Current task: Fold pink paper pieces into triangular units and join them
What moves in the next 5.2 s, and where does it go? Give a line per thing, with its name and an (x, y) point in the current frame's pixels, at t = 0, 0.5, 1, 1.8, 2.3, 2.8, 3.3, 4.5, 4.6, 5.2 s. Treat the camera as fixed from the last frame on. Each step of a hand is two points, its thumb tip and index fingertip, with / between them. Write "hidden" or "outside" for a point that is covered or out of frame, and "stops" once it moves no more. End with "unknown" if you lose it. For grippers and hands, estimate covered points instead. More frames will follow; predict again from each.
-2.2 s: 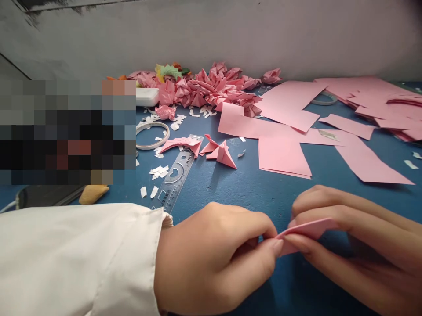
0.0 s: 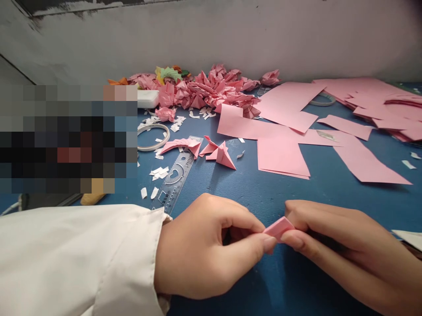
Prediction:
folded pink paper triangle: (278, 229) (283, 261) (289, 270) (285, 269) (287, 268) (245, 207) (214, 166) (210, 167) stops
pink paper square: (282, 158) (282, 158) (282, 158) (282, 158) (282, 158) (282, 158) (283, 153) (284, 171) (278, 181) (276, 199)
left hand: (272, 237)/(260, 270) (270, 272)/(272, 299) (298, 283)/(279, 267) (264, 252)/(250, 286) (274, 256)/(248, 286) (242, 201)/(228, 222) (218, 171)/(218, 155) (242, 206)/(231, 208) (244, 206)/(232, 211) (245, 204)/(248, 206)
right hand: (279, 228)/(293, 254) (288, 253)/(285, 281) (308, 294)/(330, 306) (291, 275)/(317, 286) (293, 261)/(314, 289) (273, 190)/(259, 163) (277, 187)/(260, 163) (278, 190)/(271, 167) (276, 201)/(269, 173) (276, 236)/(259, 197)

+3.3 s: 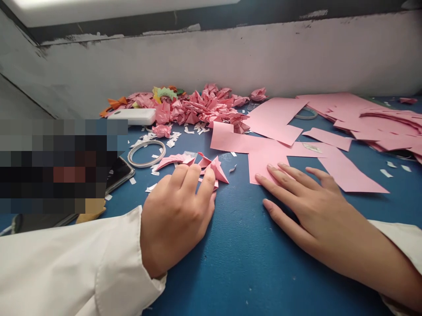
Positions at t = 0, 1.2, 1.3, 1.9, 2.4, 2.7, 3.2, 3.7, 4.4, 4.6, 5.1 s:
pink paper square: (270, 169) (270, 189) (265, 199) (262, 217) (252, 233) (246, 241) (245, 232) (246, 234) (247, 229) stops
left hand: (211, 188)/(212, 172) (233, 223)/(225, 225) (236, 224)/(226, 227) (237, 221)/(241, 222) (222, 214)/(227, 222) (265, 274)/(237, 265) (225, 225)/(221, 258) (242, 253)/(246, 256) (258, 286)/(258, 250) (236, 260)/(251, 250) (238, 259)/(242, 251)
right hand: (268, 202)/(252, 177) (268, 205)/(261, 183) (266, 216)/(258, 189) (267, 253)/(250, 213) (285, 247)/(277, 260) (279, 251)/(278, 267) (278, 237)/(268, 246) (271, 231)/(258, 230) (268, 240)/(271, 253) (268, 242)/(263, 243) (269, 243)/(260, 240)

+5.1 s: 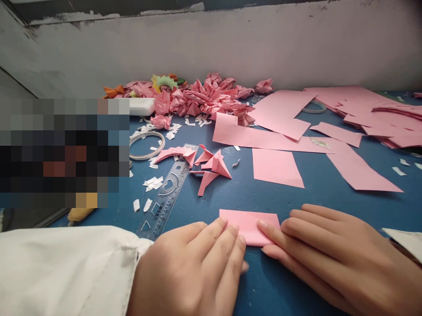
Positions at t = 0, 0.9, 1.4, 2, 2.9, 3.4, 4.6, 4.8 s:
pink paper square: (250, 227) (252, 229) (251, 231) (252, 232) (284, 269) (266, 252) (248, 230) (248, 230)
left hand: (243, 261)/(245, 251) (257, 258)/(248, 252) (244, 252)/(235, 272) (252, 240)/(239, 217) (269, 276)/(274, 274) (255, 263)/(257, 270) (244, 253)/(246, 248) (242, 248)/(244, 242)
right hand: (277, 244)/(265, 240) (290, 303)/(267, 268) (287, 269)/(307, 296) (277, 227)/(263, 214) unknown

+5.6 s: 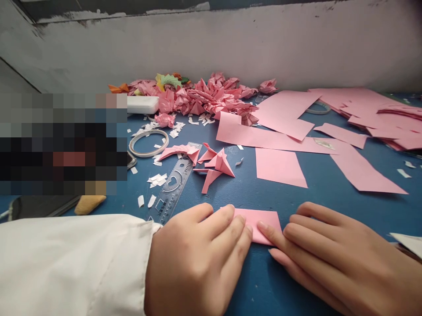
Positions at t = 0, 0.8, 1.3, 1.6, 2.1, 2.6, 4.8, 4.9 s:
left hand: (261, 265)/(256, 233) (243, 252)/(244, 252) (246, 255)/(245, 250) (244, 253)/(249, 252) (240, 256)/(247, 254) (251, 243)/(249, 243) (200, 201)/(191, 212) (235, 246)/(226, 244)
right hand: (277, 246)/(286, 266) (276, 247)/(276, 256) (277, 251)/(273, 257) (279, 247)/(281, 261) (276, 243)/(283, 260) (279, 250)/(279, 258) (287, 258)/(292, 279) (284, 255)/(293, 280)

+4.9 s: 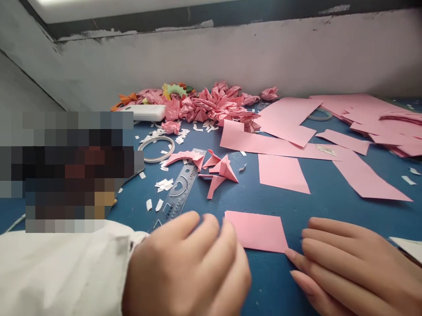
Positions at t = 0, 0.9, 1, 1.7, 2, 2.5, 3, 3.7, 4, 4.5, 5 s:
pink paper square: (255, 231) (269, 248) (270, 249) (262, 249) stops
left hand: (240, 247)/(231, 246) (245, 253)/(237, 267) (245, 247)/(243, 261) (271, 293)/(254, 257) (271, 294)/(255, 256) (263, 304)/(259, 266) (266, 304)/(261, 266) (233, 215)/(225, 237) (233, 212)/(230, 226) (246, 229)/(257, 233) (250, 239)/(255, 238)
right hand: (288, 259)/(297, 284) (306, 242)/(273, 214) (297, 231)/(280, 224) (313, 257)/(269, 242) (315, 262)/(266, 247) (294, 252)/(269, 247) (283, 250)/(265, 240) (280, 243)/(269, 245) (287, 244)/(266, 243) (293, 244)/(266, 239) (293, 245)/(266, 240)

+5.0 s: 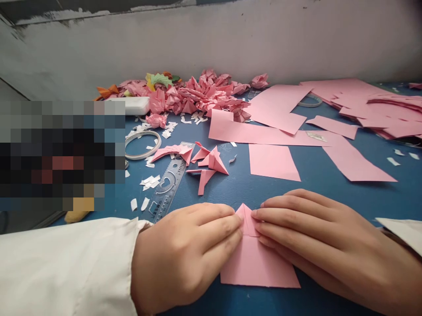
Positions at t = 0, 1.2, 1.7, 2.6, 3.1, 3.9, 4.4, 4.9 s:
left hand: (237, 237)/(244, 233) (233, 243)/(244, 237) (234, 237)/(246, 230) (219, 242)/(239, 240) (206, 227)/(206, 236) (228, 255)/(236, 234) (238, 262)/(237, 263) (238, 235)/(246, 247)
right hand: (282, 239)/(255, 234) (275, 238)/(252, 231) (276, 234)/(243, 223) (284, 238)/(249, 234) (287, 241)/(243, 227) (275, 257)/(249, 233) (298, 264)/(266, 261) (276, 250)/(257, 244)

